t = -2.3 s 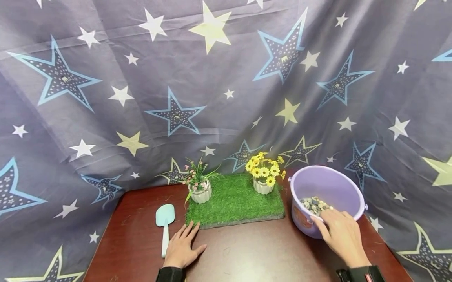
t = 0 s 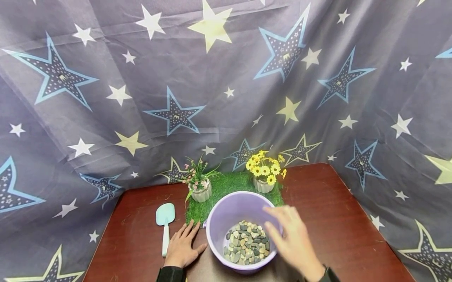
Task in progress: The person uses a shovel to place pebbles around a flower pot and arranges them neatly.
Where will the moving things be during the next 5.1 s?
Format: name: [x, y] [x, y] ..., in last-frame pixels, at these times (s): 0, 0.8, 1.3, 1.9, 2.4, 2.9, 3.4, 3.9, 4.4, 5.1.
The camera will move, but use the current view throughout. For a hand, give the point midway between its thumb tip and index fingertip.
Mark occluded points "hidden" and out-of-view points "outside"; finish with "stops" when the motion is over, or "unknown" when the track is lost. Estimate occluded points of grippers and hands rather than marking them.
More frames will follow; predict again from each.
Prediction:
light blue toy shovel: [166, 219] [166, 219] [166, 219] [165, 216] [185, 168] [231, 172] [234, 172] [239, 174] [254, 159] [248, 165]
left hand: [195, 232] [186, 227] [164, 230] [154, 235] [167, 195] [203, 196] [206, 197] [212, 197] [211, 199] [214, 186]
right hand: [254, 216] [256, 199] [255, 200] [255, 201] [255, 201] [255, 200] [258, 189] [245, 176] [256, 149] [247, 155]

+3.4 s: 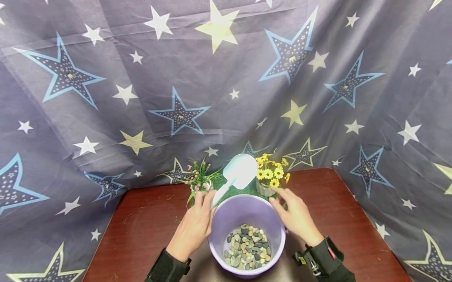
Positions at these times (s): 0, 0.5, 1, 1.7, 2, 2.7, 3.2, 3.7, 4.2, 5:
light blue toy shovel: [237, 175] [242, 176] [257, 162] [251, 168] [249, 170] [243, 176] [243, 174] [249, 171] [259, 194] [252, 218]
left hand: [208, 199] [214, 199] [213, 201] [217, 188] [220, 181] [226, 182] [221, 182] [222, 183] [209, 212] [208, 213]
right hand: [260, 193] [248, 178] [260, 152] [251, 158] [249, 160] [240, 164] [254, 179] [265, 181] [271, 194] [249, 205]

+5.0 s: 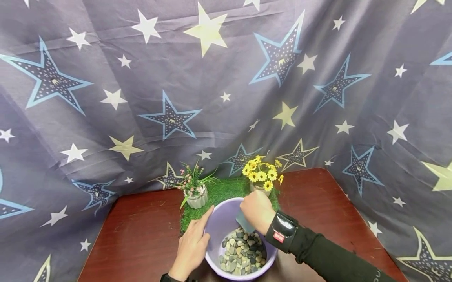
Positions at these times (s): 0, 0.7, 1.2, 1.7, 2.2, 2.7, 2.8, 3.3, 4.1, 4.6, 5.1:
light blue toy shovel: [246, 221] hidden hidden hidden [236, 238] [231, 240] [231, 240] [228, 241] [231, 234] [239, 223] [248, 217]
scoop of pebbles: hidden hidden hidden hidden hidden hidden hidden [218, 249] [216, 239] [224, 225] [232, 218]
right hand: [243, 209] [236, 215] [237, 218] unknown

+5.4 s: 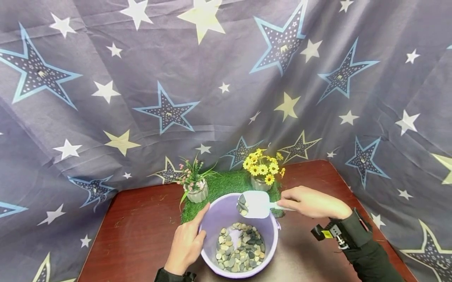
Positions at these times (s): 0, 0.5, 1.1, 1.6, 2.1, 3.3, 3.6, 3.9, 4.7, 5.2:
purple plastic bucket: [239, 236] [222, 239] [207, 241] stops
light blue toy shovel: [258, 204] [277, 191] [290, 198] [288, 201] [286, 198] [285, 204] [282, 202] [279, 203] [280, 205] [271, 208]
scoop of pebbles: [243, 205] [260, 189] [275, 194] [276, 198] [275, 197] [275, 196] [275, 194] stops
left hand: [198, 216] [182, 221] [168, 224] stops
right hand: [274, 207] [292, 196] [301, 206] [292, 208] [289, 202] [288, 208] [287, 206] [283, 207] [285, 209] [277, 212]

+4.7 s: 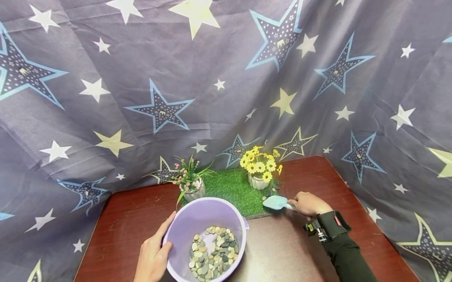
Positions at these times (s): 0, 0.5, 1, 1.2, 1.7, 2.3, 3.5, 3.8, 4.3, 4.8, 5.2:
purple plastic bucket: [206, 240] [206, 240] [206, 240] [206, 240] [211, 240] [223, 242] [225, 244] [225, 244] [224, 244] [217, 243] [195, 244]
light blue toy shovel: [278, 203] [269, 206] [268, 199] [262, 193] [234, 216] [230, 228] [226, 239] [224, 242] [223, 238] [226, 227] [249, 203]
scoop of pebbles: hidden hidden hidden hidden hidden hidden [214, 243] [213, 244] [210, 242] [212, 231] [235, 204]
left hand: [165, 226] [165, 226] [165, 226] [165, 227] [169, 222] [190, 221] [199, 225] [200, 225] [194, 225] [178, 225] [151, 233]
right hand: [283, 207] [275, 210] [273, 204] [271, 200] [250, 215] [236, 225] [234, 238] [233, 241] [234, 238] [241, 227] [264, 210]

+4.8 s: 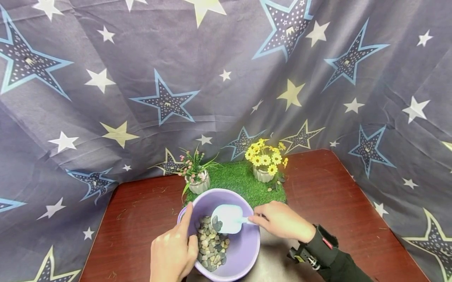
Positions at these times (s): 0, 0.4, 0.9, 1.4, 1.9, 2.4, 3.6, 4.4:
purple plastic bucket: [222, 235] [200, 236] [183, 237] [184, 237] [183, 236] [182, 236] [183, 235] [212, 234]
light blue toy shovel: [231, 219] [254, 196] [264, 194] [265, 201] [267, 197] [269, 196] [261, 195] [227, 207]
scoop of pebbles: [217, 223] [240, 197] [252, 193] [256, 197] [260, 191] hidden [263, 188] [263, 188]
left hand: [184, 217] [157, 224] [141, 232] [142, 233] [142, 233] [142, 233] [141, 233] [173, 223]
right hand: [246, 220] [269, 203] [277, 202] [268, 213] [270, 208] [270, 208] [261, 207] [239, 215]

